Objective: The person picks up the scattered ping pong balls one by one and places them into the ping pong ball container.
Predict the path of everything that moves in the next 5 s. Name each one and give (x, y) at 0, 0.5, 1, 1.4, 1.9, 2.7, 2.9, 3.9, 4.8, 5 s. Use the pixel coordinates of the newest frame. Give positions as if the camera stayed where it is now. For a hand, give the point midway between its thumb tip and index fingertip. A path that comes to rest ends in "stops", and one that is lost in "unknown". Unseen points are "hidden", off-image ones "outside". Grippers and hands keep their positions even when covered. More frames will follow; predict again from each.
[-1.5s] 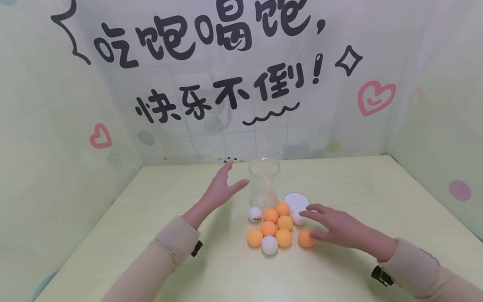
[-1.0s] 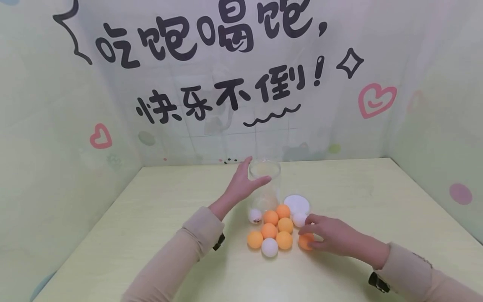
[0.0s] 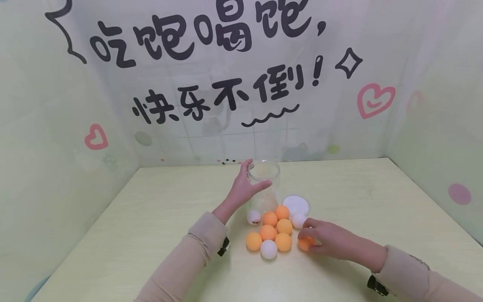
orange ping pong ball: (305, 242) (305, 243) (307, 232) (303, 211) (293, 184) (280, 164) (276, 162) (265, 168) (270, 201) (270, 201)
right hand: (298, 245) (298, 245) (299, 234) (294, 214) (285, 188) (272, 165) (269, 164) (258, 170) (274, 168) (285, 182)

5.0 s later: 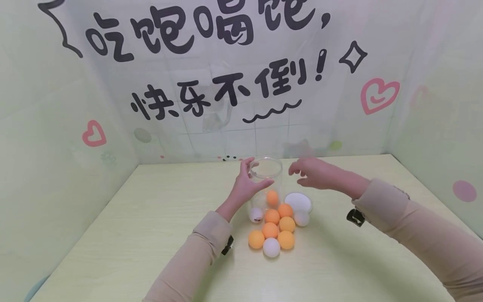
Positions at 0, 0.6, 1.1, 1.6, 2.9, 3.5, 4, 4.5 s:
white ping pong ball: (302, 218) (301, 218) (303, 218) (304, 214) (293, 169) (276, 162) (268, 163) (265, 167)
right hand: (287, 180) (293, 219) (294, 220) (296, 215) (285, 170) (266, 163) (260, 163) (257, 167)

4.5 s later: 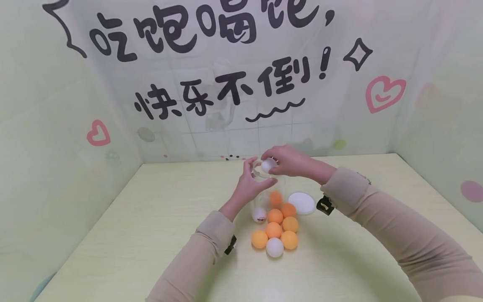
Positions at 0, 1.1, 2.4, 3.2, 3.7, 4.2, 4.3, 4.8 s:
white ping pong ball: (268, 166) (263, 194) stops
yellow-orange ping pong ball: (290, 241) (290, 241) (293, 244) (297, 245) (298, 236) (300, 221) (300, 217) (300, 198)
right hand: (260, 166) (267, 169) (285, 245) (288, 245) (290, 236) (291, 224) (291, 222) (291, 200)

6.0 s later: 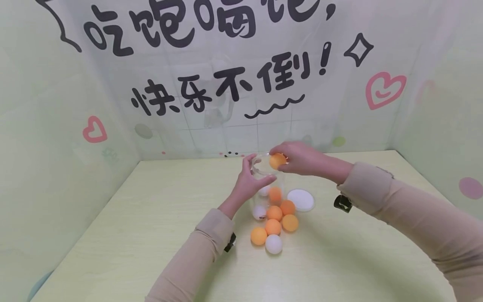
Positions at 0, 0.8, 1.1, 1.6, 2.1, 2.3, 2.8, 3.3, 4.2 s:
yellow-orange ping pong ball: (278, 161) (273, 186) stops
yellow-orange ping pong ball: (290, 223) (290, 223) (290, 223) (290, 223) (295, 227) (296, 228) (297, 225) (298, 216) (298, 195)
right hand: (268, 162) (272, 162) (282, 172) (284, 213) (286, 230) (286, 231) (287, 227) (288, 217) (288, 197)

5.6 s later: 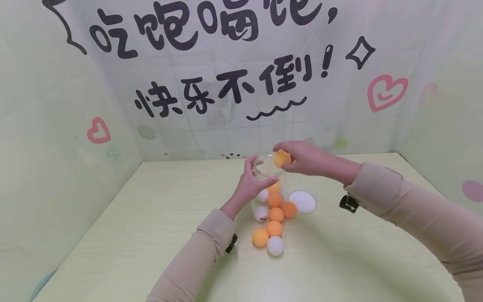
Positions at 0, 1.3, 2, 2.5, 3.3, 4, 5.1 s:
yellow-orange ping pong ball: (282, 159) (267, 193) stops
orange ping pong ball: (290, 211) (290, 211) (290, 211) (290, 211) (289, 210) (293, 200) (297, 162)
right hand: (272, 160) (269, 161) (283, 172) (284, 199) (280, 210) (284, 202) (288, 163)

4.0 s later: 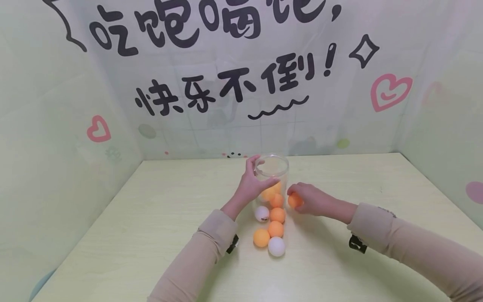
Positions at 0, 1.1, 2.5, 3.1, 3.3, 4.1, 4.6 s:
orange ping pong ball: (295, 200) (299, 162) (267, 179) stops
right hand: (286, 202) (290, 163) (275, 159) (282, 161) (284, 167) (289, 200) (275, 242)

